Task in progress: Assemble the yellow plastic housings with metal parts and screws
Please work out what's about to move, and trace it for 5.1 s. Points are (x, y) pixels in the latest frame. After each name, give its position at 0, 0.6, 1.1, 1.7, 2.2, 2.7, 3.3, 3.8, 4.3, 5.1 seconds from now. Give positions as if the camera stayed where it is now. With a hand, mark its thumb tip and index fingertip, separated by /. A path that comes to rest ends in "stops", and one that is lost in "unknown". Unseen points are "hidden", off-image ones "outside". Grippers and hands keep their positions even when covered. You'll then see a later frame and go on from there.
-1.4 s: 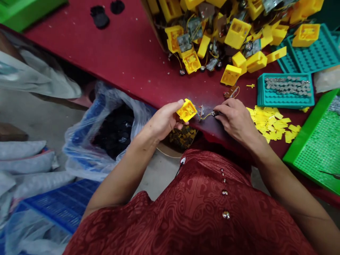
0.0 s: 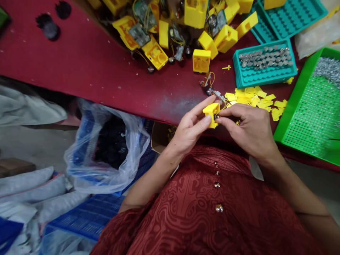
yellow plastic housing: (211, 114) (216, 113) (212, 112) (213, 117) (204, 113) (214, 120) (216, 123) (217, 119) (217, 123) (225, 123)
small circuit board with wired metal part: (219, 97) (229, 99) (232, 103) (240, 105) (203, 118) (216, 134) (219, 126) (220, 124) (221, 126) (225, 123)
left hand: (217, 114)/(219, 98) (225, 116)/(223, 99) (229, 114)/(218, 101) (234, 123)/(217, 108) (202, 123)/(208, 103) (222, 124)/(221, 107) (218, 136)/(223, 111) (227, 131)/(223, 110) (230, 131)/(225, 110) (235, 124)/(229, 110)
right hand: (218, 117)/(213, 118) (223, 118)/(217, 121) (246, 111)/(241, 102) (243, 105)/(242, 111) (210, 121)/(205, 122) (224, 136)/(218, 140) (228, 126)/(223, 124) (228, 124)/(224, 125) (228, 124)/(226, 125) (231, 123)/(226, 123)

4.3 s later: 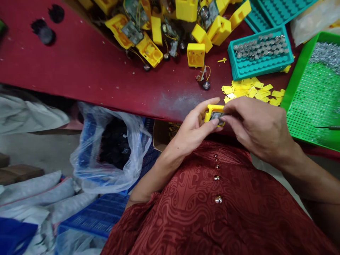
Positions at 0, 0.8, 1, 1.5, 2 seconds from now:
yellow plastic housing: (214, 115) (222, 114) (225, 105) (262, 114) (265, 114)
small circuit board with wired metal part: (218, 118) (222, 115) (225, 106) (262, 114) (265, 114)
left hand: (227, 121)/(222, 102) (231, 115)/(225, 101) (242, 105)/(230, 90) (282, 115)/(262, 106) (281, 117)/(267, 108)

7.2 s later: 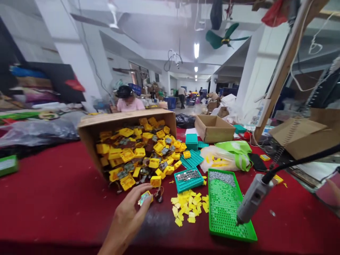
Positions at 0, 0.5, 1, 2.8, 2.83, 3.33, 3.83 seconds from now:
pink thermos cap: hidden hidden outside (339, 212) (334, 212) (318, 208) (253, 228)
white thermos stopper: hidden hidden hidden (196, 229) (196, 229) (201, 226) (229, 242)
left hand: (151, 191)/(153, 187) (158, 188)/(161, 186) (195, 201)/(197, 194) outside outside outside outside/(205, 240)

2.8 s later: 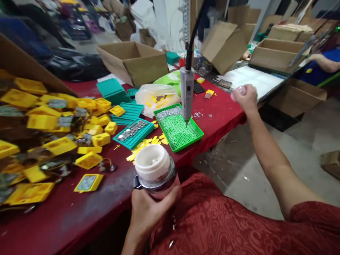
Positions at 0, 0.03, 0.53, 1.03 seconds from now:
pink thermos bottle: (158, 186) (158, 185) (160, 177) (168, 171)
pink thermos cap: (239, 93) (237, 95) (230, 99) (184, 124)
white thermos stopper: (152, 162) (152, 162) (157, 157) (182, 149)
left hand: (173, 183)/(169, 181) (172, 182)/(169, 180) (173, 175)/(171, 175) (179, 179)/(165, 161)
right hand: (232, 90)/(239, 87) (229, 94)/(236, 90) (224, 97)/(232, 92) (177, 192)/(171, 137)

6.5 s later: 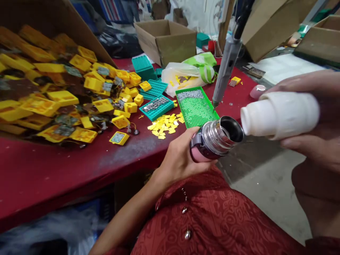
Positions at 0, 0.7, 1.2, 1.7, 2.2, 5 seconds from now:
pink thermos bottle: (208, 142) (213, 141) (210, 145) (212, 135) (213, 138) hidden
pink thermos cap: (258, 91) (258, 91) (258, 91) (242, 103) hidden hidden
white thermos stopper: (280, 115) (240, 133) (226, 134) (231, 120) hidden hidden
left hand: (216, 160)/(209, 136) (215, 155)/(215, 131) (217, 155)/(214, 135) (224, 156)/(210, 137) (219, 157)/(208, 134) (125, 146)/(106, 137)
right hand: (274, 133)/(268, 85) (231, 156)/(238, 128) (272, 87)/(274, 80) unknown

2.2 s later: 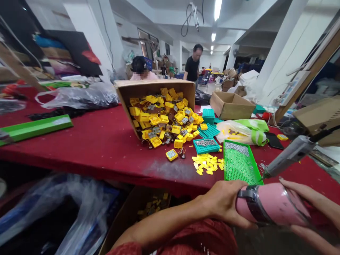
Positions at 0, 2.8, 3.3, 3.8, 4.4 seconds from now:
yellow plastic housing: (172, 154) (172, 154) (168, 153) (178, 157) (188, 162)
left hand: (256, 236)/(247, 196) (171, 162)/(165, 149) (170, 157)/(169, 152) (177, 155)/(178, 157) (192, 160)/(191, 162)

